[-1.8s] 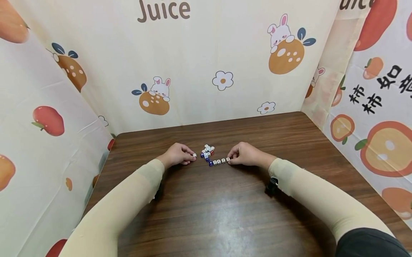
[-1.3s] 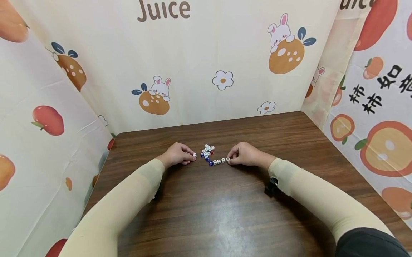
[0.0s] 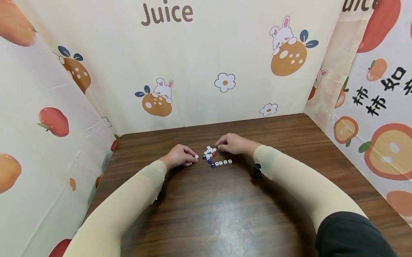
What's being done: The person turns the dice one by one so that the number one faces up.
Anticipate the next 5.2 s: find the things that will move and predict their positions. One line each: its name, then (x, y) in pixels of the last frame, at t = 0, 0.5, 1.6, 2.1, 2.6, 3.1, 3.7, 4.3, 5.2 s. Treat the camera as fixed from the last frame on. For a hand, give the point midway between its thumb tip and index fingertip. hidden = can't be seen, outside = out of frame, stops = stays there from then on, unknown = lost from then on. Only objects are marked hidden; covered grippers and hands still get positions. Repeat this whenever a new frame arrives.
white die: (214, 150) (214, 150) (218, 150) (218, 151) (219, 151) (228, 150) (234, 158) stops
right hand: (217, 147) (216, 150) (220, 150) (220, 154) (220, 154) (229, 153) (236, 162) (237, 164) (233, 155)

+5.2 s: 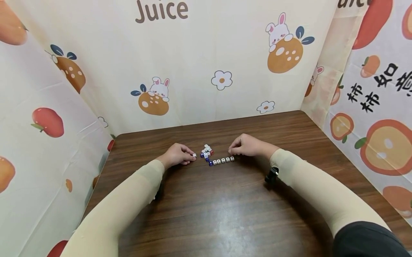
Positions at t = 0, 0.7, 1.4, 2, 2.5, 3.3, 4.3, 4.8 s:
red die: (212, 153) (212, 153) (212, 152) (213, 152) (213, 150) (220, 148) (237, 156) (237, 157)
right hand: (230, 153) (215, 151) (216, 152) (214, 155) (214, 155) (221, 152) (239, 160) (239, 161)

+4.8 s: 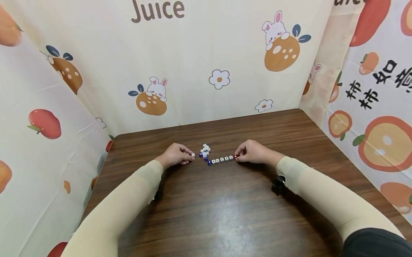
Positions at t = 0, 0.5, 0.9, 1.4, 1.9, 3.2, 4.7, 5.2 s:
white die: (209, 149) (209, 149) (209, 149) (209, 149) (209, 149) (210, 149) (213, 149) (220, 144)
right hand: (237, 160) (238, 160) (237, 160) (224, 149) (212, 150) (212, 151) (214, 152) (222, 148)

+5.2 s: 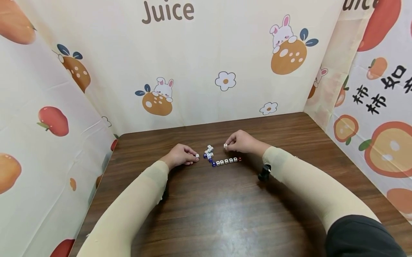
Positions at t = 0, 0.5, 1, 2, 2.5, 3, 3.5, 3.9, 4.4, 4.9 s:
white die: (225, 146) (241, 149) (245, 155) stops
right hand: (227, 150) (242, 153) (247, 159) (246, 160) (242, 152) (228, 148) (213, 153) (213, 155) (221, 153) (220, 151)

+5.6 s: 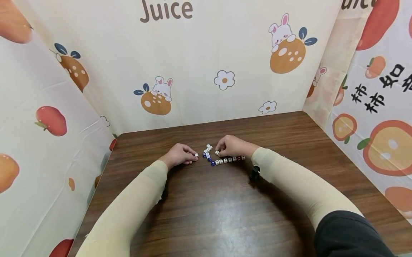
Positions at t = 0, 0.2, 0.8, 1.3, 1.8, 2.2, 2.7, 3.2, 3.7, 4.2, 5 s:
white die: (217, 152) (217, 153) (218, 152) (223, 148) (241, 145) (247, 153) (248, 156) (248, 156) (248, 156) (248, 156) hidden
right hand: (218, 154) (218, 155) (219, 156) (225, 152) (243, 148) (249, 156) (251, 159) (251, 160) (250, 159) (245, 150) (213, 158)

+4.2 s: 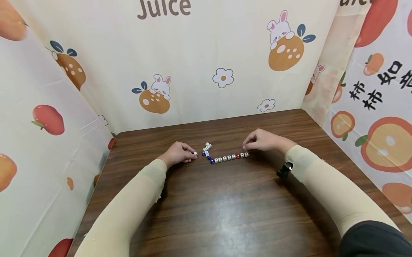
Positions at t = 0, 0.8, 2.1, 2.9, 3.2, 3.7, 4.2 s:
blue die: (209, 158) (209, 157) (214, 155) (215, 152) stops
right hand: (244, 148) (212, 156) (214, 155) (217, 153) stops

